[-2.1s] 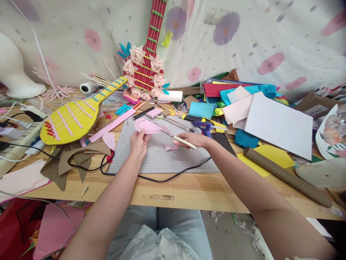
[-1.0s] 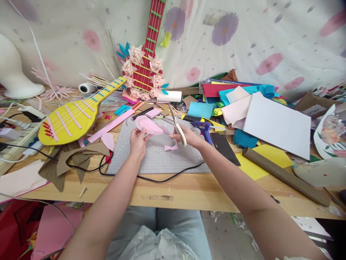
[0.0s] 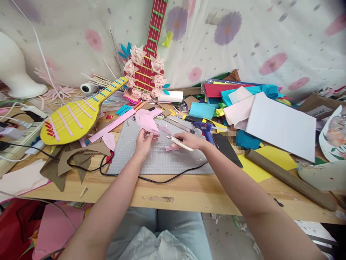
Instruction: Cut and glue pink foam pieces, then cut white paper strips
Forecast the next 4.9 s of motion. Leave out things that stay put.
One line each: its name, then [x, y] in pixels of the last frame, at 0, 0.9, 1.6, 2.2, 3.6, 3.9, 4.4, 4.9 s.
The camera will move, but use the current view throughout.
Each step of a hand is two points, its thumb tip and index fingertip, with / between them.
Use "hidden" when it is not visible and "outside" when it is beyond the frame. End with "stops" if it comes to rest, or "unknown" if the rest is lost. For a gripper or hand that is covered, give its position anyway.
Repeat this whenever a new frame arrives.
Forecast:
left hand: [155, 132]/[152, 130] [154, 131]/[151, 130] [156, 132]/[154, 131] [156, 133]/[154, 133] [159, 135]/[157, 135] stops
right hand: [171, 147]/[176, 145] [175, 147]/[184, 148] [176, 147]/[184, 148] [176, 147]/[185, 148] [177, 146]/[183, 146] stops

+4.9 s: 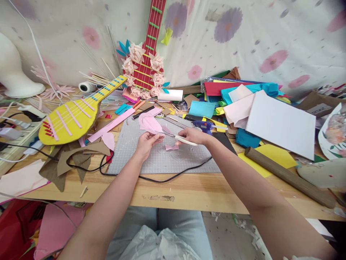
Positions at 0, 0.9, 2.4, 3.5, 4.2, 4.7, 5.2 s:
pink petal-shaped foam piece: [151, 124] [153, 125] [155, 124] [157, 125] stops

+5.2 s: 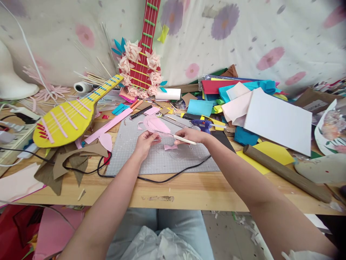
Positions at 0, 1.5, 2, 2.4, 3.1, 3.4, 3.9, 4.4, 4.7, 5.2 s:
white-handled scissors: [175, 136] [176, 137] [184, 134] [182, 132] [174, 134] stops
pink petal-shaped foam piece: [156, 125] [157, 126] [152, 124] [153, 133] [152, 127] [153, 128] [154, 130] stops
left hand: [159, 133]/[156, 135] [160, 134]/[157, 135] [154, 130]/[151, 129] [150, 134]/[151, 133] [151, 127]/[151, 126] [151, 129]/[151, 127] [152, 130]/[151, 129] stops
right hand: [173, 145]/[180, 144] [176, 145]/[182, 143] [181, 141]/[186, 141] [177, 137]/[184, 139] [169, 137]/[181, 147] [167, 136]/[178, 146] [168, 136]/[179, 145] [169, 138]/[181, 145] stops

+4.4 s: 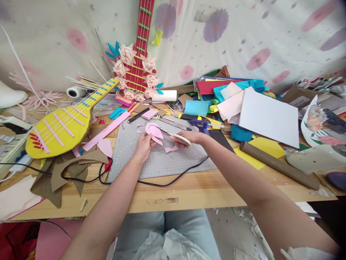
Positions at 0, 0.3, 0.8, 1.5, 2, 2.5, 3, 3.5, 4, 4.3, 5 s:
white-handled scissors: [173, 136] [173, 135] [174, 135] [176, 136] [177, 135] [176, 135] [177, 135] stops
left hand: [153, 134]/[152, 133] [153, 134]/[153, 132] [154, 134]/[153, 133] [157, 135]/[157, 133] [158, 136]/[157, 134] [158, 136]/[157, 134] [159, 136]/[158, 134] [160, 137]/[158, 135] [159, 137]/[157, 135] [160, 137]/[158, 135] [162, 136]/[159, 134]
right hand: [170, 140]/[182, 147] [170, 140]/[181, 146] [172, 139]/[182, 147] [174, 140]/[185, 145] stops

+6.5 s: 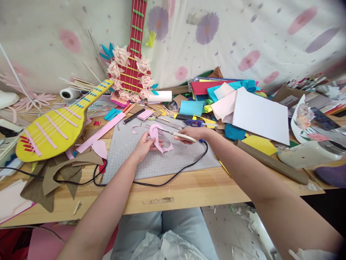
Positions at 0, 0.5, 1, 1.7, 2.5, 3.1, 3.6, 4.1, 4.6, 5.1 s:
white-handled scissors: [176, 134] [178, 135] [165, 127] [162, 129] [172, 139] stops
pink petal-shaped foam piece: [156, 136] [156, 135] [155, 133] [156, 140] [152, 141] [150, 142] [148, 142] [149, 141] stops
left hand: [158, 138]/[155, 135] [156, 138]/[154, 135] [155, 137]/[152, 134] [153, 132]/[154, 135] [146, 130]/[149, 130] [150, 135]/[148, 129] [148, 135]/[148, 127] [147, 131]/[145, 129] [148, 132]/[148, 134] [147, 133]/[147, 135]
right hand: [173, 139]/[183, 143] [176, 141]/[186, 143] [158, 137]/[163, 132] [157, 145]/[161, 138] [171, 146]/[179, 148] [170, 147]/[179, 150] [168, 148]/[177, 151] [169, 146]/[178, 149] [168, 147]/[177, 149] [166, 146]/[177, 151]

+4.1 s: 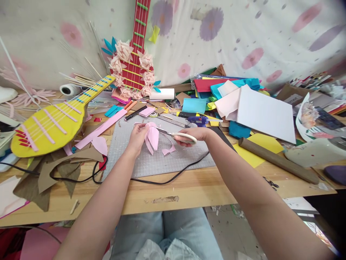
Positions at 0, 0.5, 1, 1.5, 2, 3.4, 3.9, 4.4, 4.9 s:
left hand: [150, 126]/[148, 125] [150, 127]/[150, 130] [150, 128]/[149, 131] [150, 129]/[149, 133] [151, 129]/[149, 132] [154, 130]/[152, 132] stops
right hand: [174, 141]/[182, 145] [172, 142]/[182, 145] [171, 140]/[182, 146] [171, 141]/[183, 143] [173, 139]/[183, 142] [175, 139]/[186, 139] [176, 139]/[187, 142] [177, 139]/[187, 139] [177, 140]/[185, 139]

